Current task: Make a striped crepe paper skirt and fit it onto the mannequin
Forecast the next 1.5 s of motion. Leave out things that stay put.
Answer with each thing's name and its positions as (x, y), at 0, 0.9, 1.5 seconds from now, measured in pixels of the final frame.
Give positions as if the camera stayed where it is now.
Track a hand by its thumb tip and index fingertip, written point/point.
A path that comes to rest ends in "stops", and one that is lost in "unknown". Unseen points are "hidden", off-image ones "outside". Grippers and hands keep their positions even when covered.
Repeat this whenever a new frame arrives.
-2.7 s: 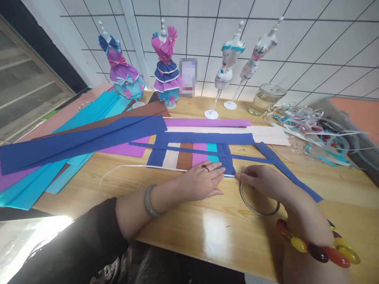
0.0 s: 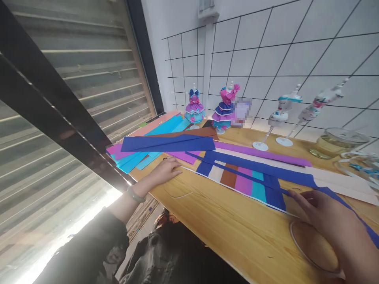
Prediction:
left hand: (183, 171)/(184, 167) (178, 164)/(180, 168) (185, 163)/(190, 160)
right hand: (289, 193)/(297, 203) (192, 185)/(191, 175) (204, 168)/(201, 172)

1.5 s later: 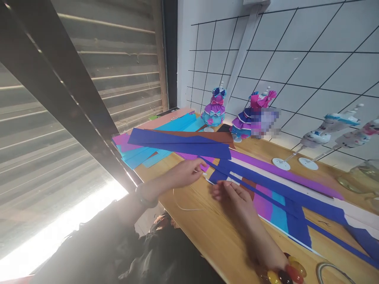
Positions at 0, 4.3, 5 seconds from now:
narrow navy crepe paper strip: (277, 204) (266, 240) (253, 226)
left hand: (201, 171)/(207, 168) (222, 201)/(217, 202) (216, 189)/(212, 191)
right hand: (225, 181)/(218, 184) (269, 232)/(264, 228) (251, 222)/(244, 218)

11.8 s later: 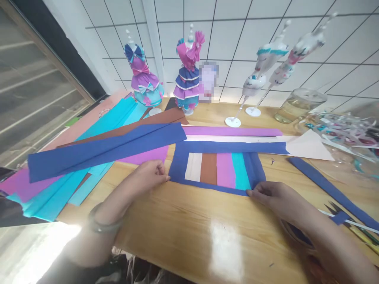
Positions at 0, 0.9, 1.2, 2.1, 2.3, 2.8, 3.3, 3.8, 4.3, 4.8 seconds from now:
narrow navy crepe paper strip: (240, 192) (240, 191) (240, 191) (257, 194) (260, 194) (261, 199) (266, 199) (265, 195) stops
left hand: (170, 177)/(163, 176) (227, 225)/(220, 188) (237, 224)/(229, 189) (259, 230)/(247, 191) (259, 230)/(248, 191) (257, 227)/(250, 193) (257, 227)/(249, 193) (256, 226)/(251, 193) (257, 227)/(251, 193) (257, 224)/(254, 195)
right hand: (248, 192)/(259, 204) (247, 193)/(257, 202) (247, 193)/(259, 201) (263, 185)/(271, 200) (271, 182)/(274, 195) (265, 203)/(277, 212) (313, 203)/(323, 217) (267, 199)/(261, 192) (275, 195)/(277, 204) (275, 196)/(278, 204)

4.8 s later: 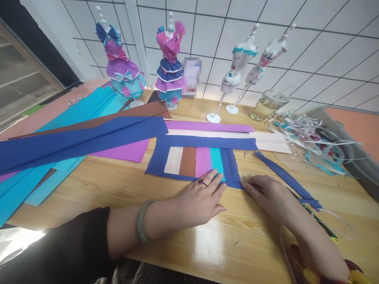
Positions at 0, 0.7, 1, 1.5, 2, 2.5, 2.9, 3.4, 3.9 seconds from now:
right hand: (243, 184)/(246, 191) (243, 183)/(249, 192) (252, 183)/(251, 178) (233, 203)/(223, 193) (238, 204)/(229, 193) (239, 211)/(228, 196) (239, 216)/(227, 201) (208, 206)/(201, 188) (219, 213)/(226, 191)

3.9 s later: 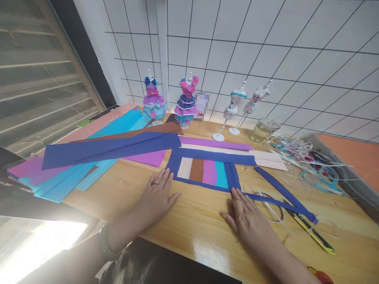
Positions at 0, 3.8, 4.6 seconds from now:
thread snips with black blades: (297, 214) (280, 243) (278, 234)
left hand: (178, 194)/(173, 174) (242, 191)/(236, 183) (238, 174)/(239, 168)
right hand: (223, 214)/(229, 196) (281, 238)/(276, 253) (280, 230)/(269, 244)

